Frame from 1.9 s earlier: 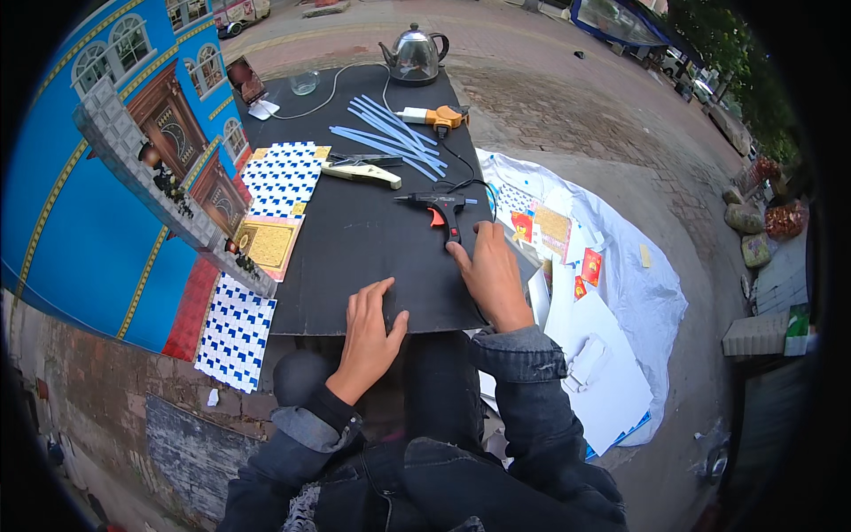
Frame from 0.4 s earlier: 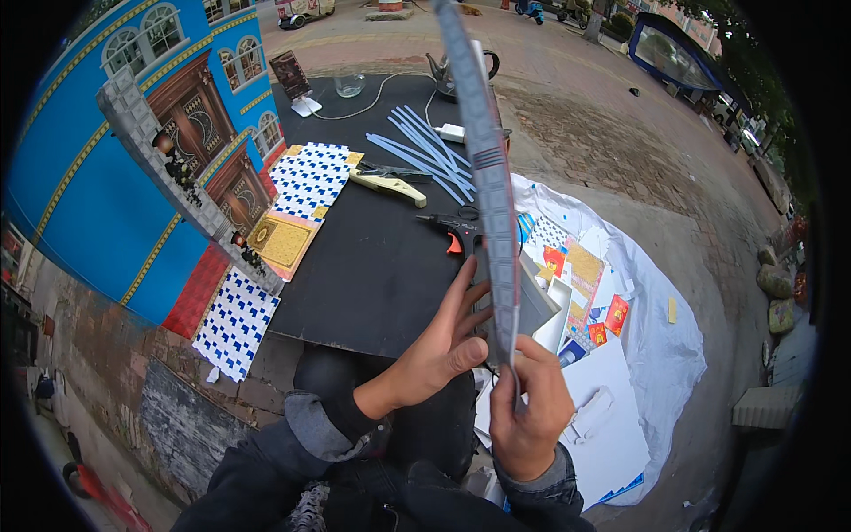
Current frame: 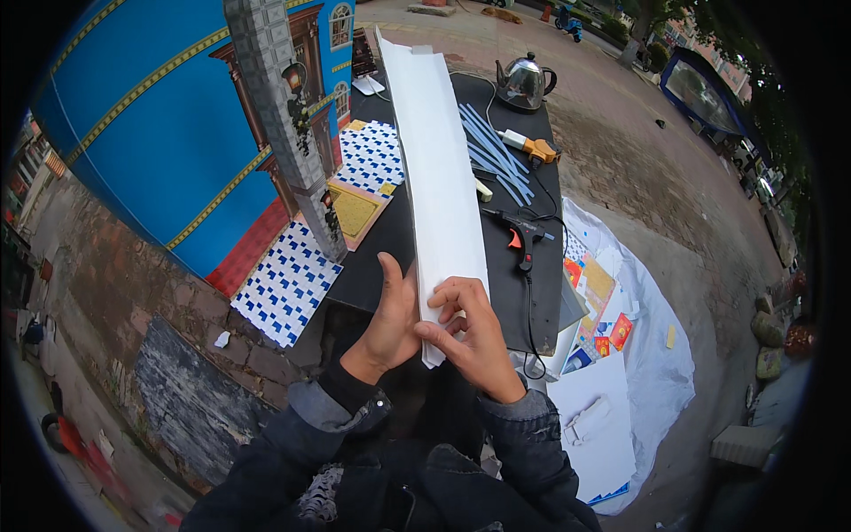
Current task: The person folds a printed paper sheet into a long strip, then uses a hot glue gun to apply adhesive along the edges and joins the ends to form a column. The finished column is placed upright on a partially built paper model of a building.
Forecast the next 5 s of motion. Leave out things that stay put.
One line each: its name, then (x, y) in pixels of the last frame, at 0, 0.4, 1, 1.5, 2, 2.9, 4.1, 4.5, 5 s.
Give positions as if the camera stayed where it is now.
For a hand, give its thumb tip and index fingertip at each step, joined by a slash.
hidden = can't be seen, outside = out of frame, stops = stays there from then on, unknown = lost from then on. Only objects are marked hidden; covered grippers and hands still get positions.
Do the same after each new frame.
grey brick-printed paper sheet with white back: hidden (420, 226) (629, 141) (447, 247) (445, 238) (447, 271) (424, 273) (443, 298) (463, 302)
stack of long white-backed paper sheets: (439, 186) (442, 178) (484, 132) (501, 154) stops
black hot glue gun with orange trigger: (520, 233) (520, 233) (520, 233) (520, 233) (520, 233) (520, 233) (520, 233) (520, 233) (557, 261)
cream stapler: (483, 190) (483, 190) (483, 190) (483, 190) (483, 190) (483, 190) (392, 148) stops
dark metal scissors: (462, 165) (462, 165) (462, 165) (462, 165) (462, 165) (462, 165) (393, 137) (402, 142) (402, 142)
left hand: (372, 249)/(448, 249) (429, 272)/(442, 252) (503, 138)/(494, 148) (364, 315)/(353, 293) (288, 294)/(272, 272) (349, 315)/(350, 286) (451, 395)/(467, 383) (462, 390)/(482, 382) (483, 385)/(503, 380)
right hand: (417, 330)/(435, 302) (437, 303)/(435, 294) (601, 289)/(604, 282) (456, 339)/(459, 330) (463, 322)/(465, 314) (467, 355)/(476, 350) (416, 157)/(418, 152) (550, 279)/(568, 282) (545, 290)/(564, 291)

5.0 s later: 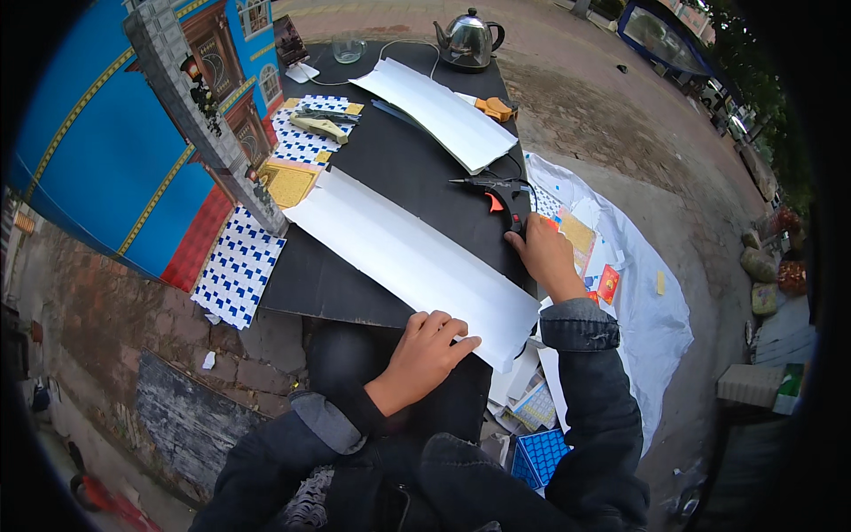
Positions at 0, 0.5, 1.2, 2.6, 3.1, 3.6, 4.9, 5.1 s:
grey brick-printed paper sheet with white back: (412, 262) (418, 286) (389, 265) (427, 273) (413, 284) (380, 330) (391, 224) (394, 213)
left hand: (453, 351)/(475, 341) (485, 379)/(494, 369) (375, 302)/(368, 277) (418, 307)/(415, 278) (422, 313)/(416, 277) (367, 301)/(363, 276) (348, 184)/(348, 161) (381, 219)/(394, 205)
right hand: (506, 235)/(529, 234) (509, 384)/(515, 373) (431, 419)/(435, 409) (449, 260)/(436, 238) (445, 238)/(428, 230) (392, 302)/(415, 299) (464, 372)/(466, 358) (450, 358)/(456, 314)

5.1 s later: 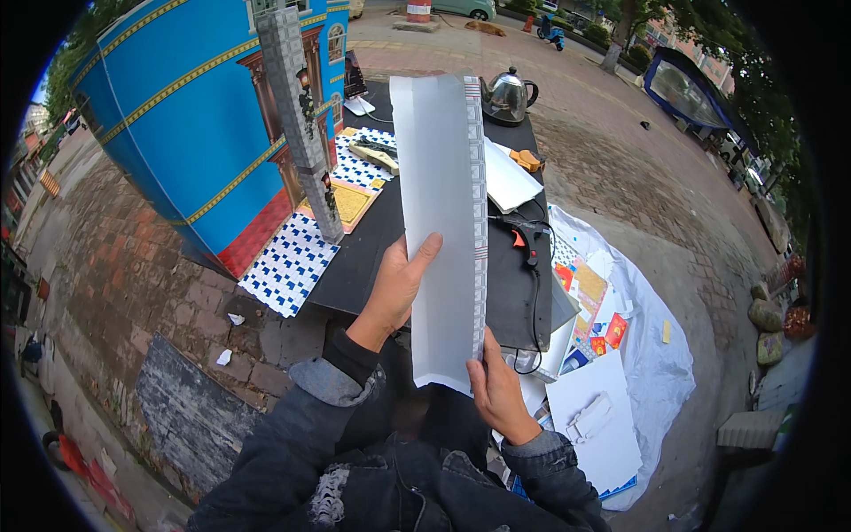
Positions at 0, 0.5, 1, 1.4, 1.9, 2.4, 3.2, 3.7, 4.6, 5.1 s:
grey brick-printed paper sheet with white back: (443, 233) (446, 237) (439, 267) (427, 267) (441, 269) (472, 265) (454, 304) (403, 282) (402, 276) (389, 278)
left hand: (436, 233)/(442, 227) (460, 266)/(456, 249) (458, 264)/(446, 251) (447, 249)/(437, 250) (428, 242)/(448, 252) (471, 277)/(463, 263) (455, 307)/(448, 285) (412, 283)/(411, 253) (415, 287)/(413, 251) (394, 325)/(373, 276)
right hand: (474, 362)/(483, 324) (442, 329)/(466, 290) (428, 345)/(426, 336) (439, 341)/(429, 325) (442, 338)/(457, 303) (503, 250)/(494, 255) (526, 316)/(518, 315) (446, 299)/(433, 302) (426, 326)/(446, 287) (428, 339)/(453, 293)

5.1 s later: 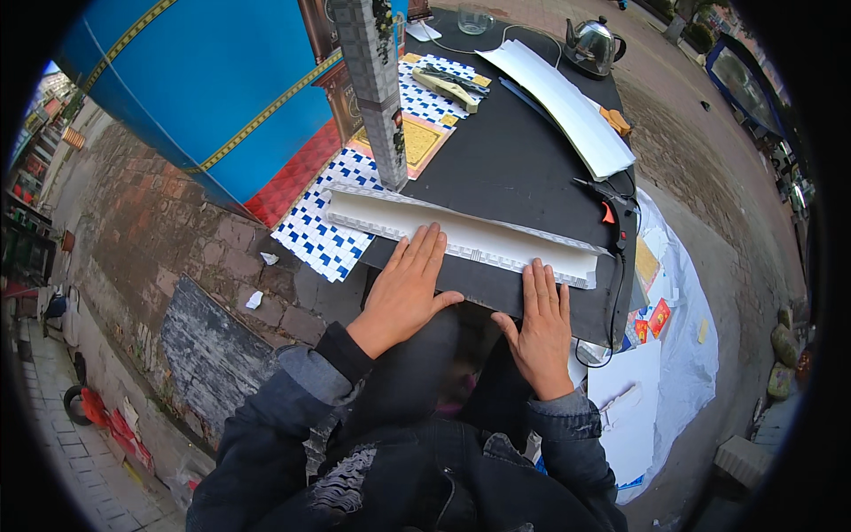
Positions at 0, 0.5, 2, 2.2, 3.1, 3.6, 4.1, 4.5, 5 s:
grey brick-printed paper sheet with white back: (459, 239) (455, 235) (454, 237) (458, 239) (466, 242) (468, 241) (474, 249) (488, 255) (495, 254)
black hot glue gun with orange trigger: (617, 206) (617, 206) (617, 206) (617, 206) (617, 206) (617, 206) (643, 194) (636, 321) (577, 331)
left hand: (458, 295)/(440, 235) (414, 281)/(386, 226) (410, 234)/(411, 184) (427, 251)/(438, 208) (411, 239)/(403, 197) (479, 265)/(502, 230) (496, 274)/(518, 236) (530, 284)/(560, 250) (530, 278)/(558, 248)
right hand: (495, 315)/(531, 267) (457, 308)/(492, 258) (509, 258)/(497, 226) (489, 276)/(488, 237) (526, 292)/(570, 255) (614, 249)/(628, 236) (645, 230)/(649, 231) (606, 352)/(615, 332) (556, 357)/(569, 338)

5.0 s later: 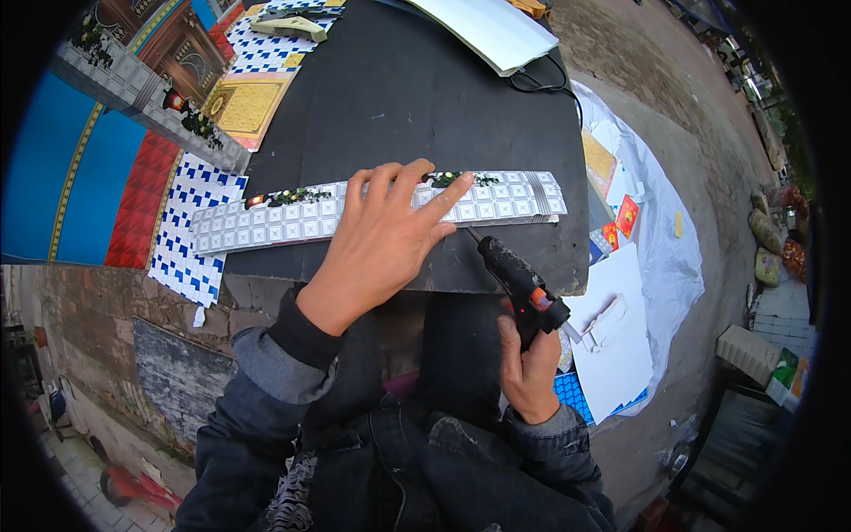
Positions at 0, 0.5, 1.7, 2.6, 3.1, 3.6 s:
black hot glue gun with orange trigger: (521, 283) (516, 280) (580, 269) (559, 141) stops
right hand: (502, 319)/(515, 290) (492, 321)/(509, 289) (559, 307)/(589, 275) (589, 245)/(577, 220) (572, 256)/(554, 223) (560, 251)/(545, 206)

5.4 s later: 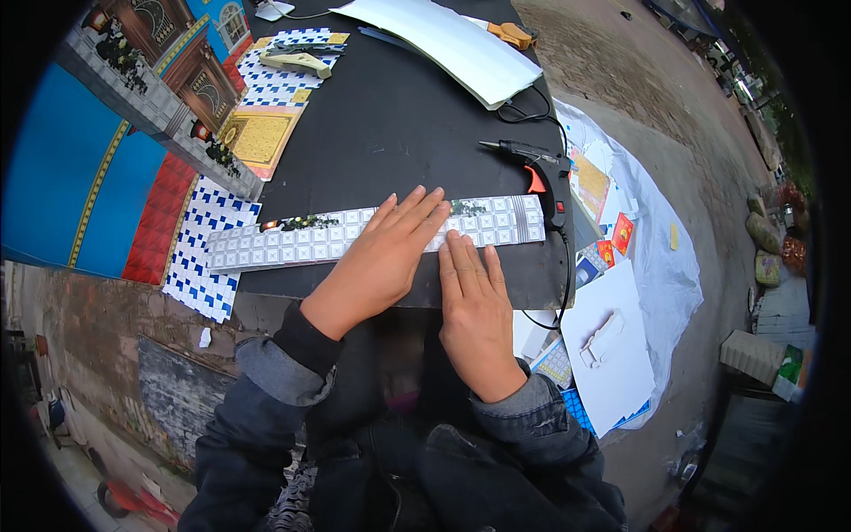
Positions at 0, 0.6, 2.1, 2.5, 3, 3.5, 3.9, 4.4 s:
grey brick-printed paper sheet with white back: (379, 233) (370, 232) (382, 219) stops
black hot glue gun with orange trigger: (543, 165) (543, 165) (582, 142) (462, 226) (481, 223) (540, 224) (510, 226) (515, 221)
left hand: (412, 244)/(445, 205) (411, 244)/(446, 205) (381, 248)/(386, 191) (392, 246)/(372, 191) (361, 283)/(351, 216) (362, 249)/(364, 210) stops
right hand: (459, 295)/(446, 244) (477, 284)/(471, 235) (595, 185)/(604, 177) (558, 201)/(564, 195) (503, 252)/(512, 234) (519, 262)/(519, 243) (495, 265)/(499, 236) (494, 256)/(504, 232)

